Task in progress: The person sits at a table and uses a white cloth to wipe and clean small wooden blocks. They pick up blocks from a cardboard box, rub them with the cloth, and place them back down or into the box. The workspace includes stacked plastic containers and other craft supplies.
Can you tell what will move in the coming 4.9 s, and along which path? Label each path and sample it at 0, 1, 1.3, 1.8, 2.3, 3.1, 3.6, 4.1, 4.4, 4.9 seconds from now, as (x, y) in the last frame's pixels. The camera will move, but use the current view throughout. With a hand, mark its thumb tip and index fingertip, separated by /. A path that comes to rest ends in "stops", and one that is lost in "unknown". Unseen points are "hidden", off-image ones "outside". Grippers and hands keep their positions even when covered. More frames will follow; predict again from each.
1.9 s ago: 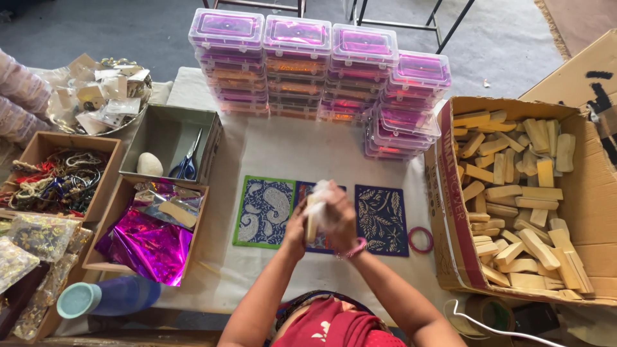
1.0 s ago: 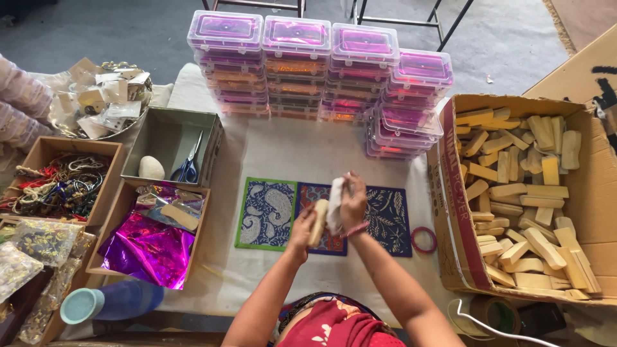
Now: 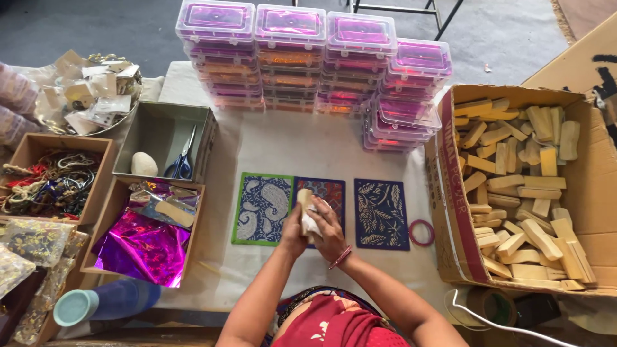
white cloth: (312, 221) (311, 215) (329, 199) (316, 201) (323, 201) (329, 192) (335, 189) (316, 204) (323, 198) (362, 193)
pair of small wooden blocks: (308, 209) (319, 201) (334, 226) (327, 208) (312, 213) (317, 213) (317, 212) (329, 207) stops
left hand: (297, 203)/(312, 199) (309, 202)/(322, 198) (326, 215)/(317, 195) (314, 219)/(312, 203) (317, 226)/(296, 191) (319, 224)/(298, 191) (318, 224)/(299, 190) (308, 217)/(300, 190) (313, 220)/(299, 189) (322, 221)/(314, 195)
right hand: (312, 227)/(308, 208) (318, 219)/(318, 201) (327, 199)/(333, 186) (333, 204)/(336, 199) (325, 215)/(319, 205) (323, 203)/(324, 196) (324, 202)/(326, 191) (305, 227)/(303, 215) (311, 218)/(306, 208) (365, 195)/(369, 184)

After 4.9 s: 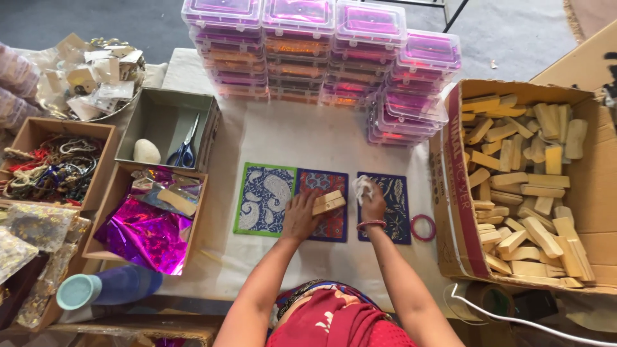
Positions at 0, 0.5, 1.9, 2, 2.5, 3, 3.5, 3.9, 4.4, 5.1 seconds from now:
white cloth: (362, 188) (360, 199) (336, 195) (335, 193) (332, 213) (353, 189) (327, 202) (328, 201) (336, 198) (337, 205)
pair of small wooden blocks: (328, 202) (348, 202) (316, 192) (320, 195) (329, 193) (331, 201) (319, 210) (317, 208) (322, 206) (331, 228)
left hand: (322, 216)/(315, 189) (341, 200)/(348, 195) (314, 190)/(324, 189) (317, 193)/(333, 191) (329, 195)/(316, 178) (333, 213)/(324, 190) (319, 220)/(303, 187) (318, 217)/(305, 186) (320, 217)/(309, 185) (329, 213)/(338, 218)
right hand: (366, 191)/(370, 179) (340, 208)/(346, 191) (324, 206)/(325, 190) (318, 211)/(315, 195) (340, 197)/(322, 191) (345, 187)/(348, 182) (321, 203)/(326, 188) (322, 201)/(322, 192) (335, 193)/(335, 188) (338, 195)/(343, 185)

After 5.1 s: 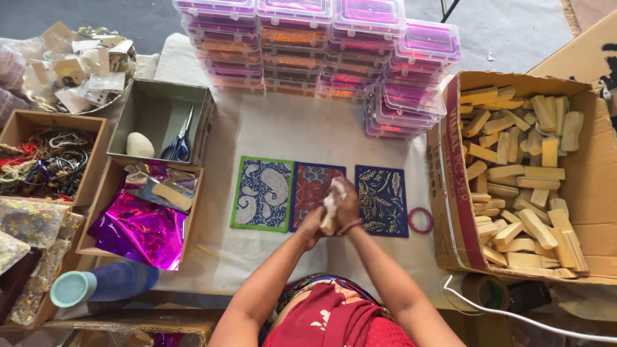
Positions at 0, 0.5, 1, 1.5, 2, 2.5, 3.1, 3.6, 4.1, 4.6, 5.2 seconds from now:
white cloth: (334, 198) (326, 184) (314, 205) (305, 198) (315, 191) (328, 192) (339, 202) (338, 182) (332, 171) (332, 177) (306, 197)
pair of small wooden blocks: (328, 221) (320, 213) (309, 189) (324, 197) (328, 195) (316, 201) (329, 194) (331, 214) (322, 208) (318, 209) (322, 198)
left hand: (325, 206)/(335, 210) (316, 199)/(325, 200) (302, 188)/(305, 180) (303, 212)/(298, 197) (301, 213)/(300, 196) (315, 214)/(305, 196) (319, 208)/(322, 184) (329, 201)/(339, 205) (318, 194)/(330, 199) (313, 201)/(325, 203) (315, 224)/(309, 204)
right hand: (334, 188)/(340, 178) (324, 179)/(322, 166) (307, 202)/(316, 182) (306, 216)/(298, 202) (302, 211)/(304, 193) (329, 190)/(331, 180) (353, 201)/(349, 192) (343, 181)/(342, 171) (343, 171)/(341, 161) (337, 175)/(334, 168) (311, 205)/(304, 194)

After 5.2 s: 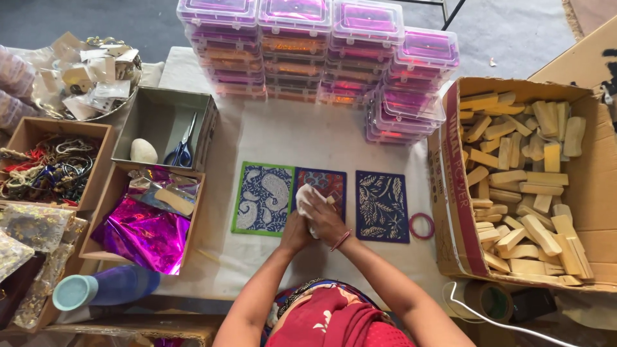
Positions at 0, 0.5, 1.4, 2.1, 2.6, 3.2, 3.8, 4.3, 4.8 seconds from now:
white cloth: (308, 202) (316, 210) (328, 192) (322, 194) (330, 179) (323, 184) (324, 198) (327, 193) (340, 183)
pair of small wooden blocks: (324, 203) (309, 219) (317, 212) (316, 204) (315, 199) (308, 201) hidden hidden (320, 197)
left hand: (317, 230)/(312, 210) (318, 231)/(300, 193) (318, 227)/(297, 191) (310, 215)/(294, 184) (314, 212)/(296, 184) (312, 214)/(298, 184) (311, 213)/(299, 186) (305, 211)/(298, 185) (316, 210)/(300, 181)
right hand: (314, 210)/(306, 199) (314, 215)/(310, 200) (328, 207)/(321, 198) (321, 206)/(313, 193) (324, 197)/(320, 184) (315, 194)/(312, 188) (331, 203)/(324, 193) (323, 204)/(316, 193) (336, 197)/(334, 186)

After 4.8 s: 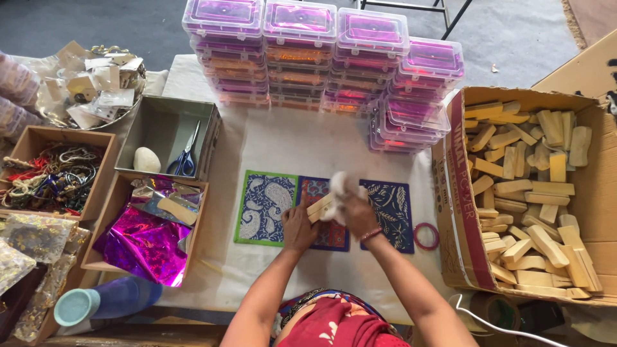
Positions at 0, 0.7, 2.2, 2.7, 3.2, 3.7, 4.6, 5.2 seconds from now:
white cloth: (342, 194) (348, 197) (321, 209) (327, 200) (319, 223) (323, 217) (345, 222) (339, 220)
pair of small wooden blocks: (322, 208) (338, 218) hidden hidden (312, 201) (320, 202) (333, 203) (326, 216)
left hand: (318, 222)/(302, 192) (332, 212)/(340, 211) (312, 206)/(326, 205) (321, 217)/(327, 209) (309, 206)/(309, 195) (311, 223)/(302, 196) (333, 209)/(328, 196) (329, 228)/(314, 191)
right hand: (339, 208)/(336, 197) (347, 191)/(344, 184) (320, 216)/(317, 203) (313, 215)/(313, 205) (311, 220)/(322, 202) (317, 238)/(305, 217) (350, 221)/(354, 205) (331, 203)/(329, 191)

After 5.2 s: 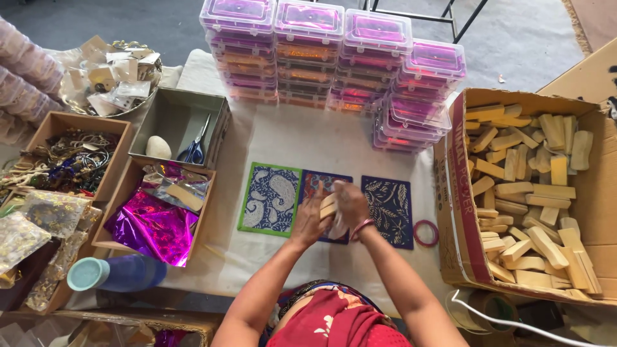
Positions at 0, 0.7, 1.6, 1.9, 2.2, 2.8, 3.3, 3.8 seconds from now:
white cloth: (341, 210) (325, 198) (318, 211) (312, 210) (322, 210) (323, 212) (324, 208) (340, 207)
pair of small wooden blocks: (329, 206) hidden (308, 195) (308, 192) (308, 189) (325, 203) (314, 209) (322, 207)
left hand: (331, 218)/(319, 181) (316, 217)/(310, 187) (307, 198)/(309, 189) (307, 197)/(319, 196) (307, 186)/(302, 175) (313, 215)/(308, 192) (313, 221)/(302, 189) (315, 221)/(307, 194)
right hand: (334, 193)/(333, 182) (321, 212)/(316, 195) (313, 206)/(318, 200) (304, 216)/(307, 194) (322, 199)/(317, 194) (311, 220)/(310, 199) (318, 204)/(323, 187) (343, 193)/(340, 184)

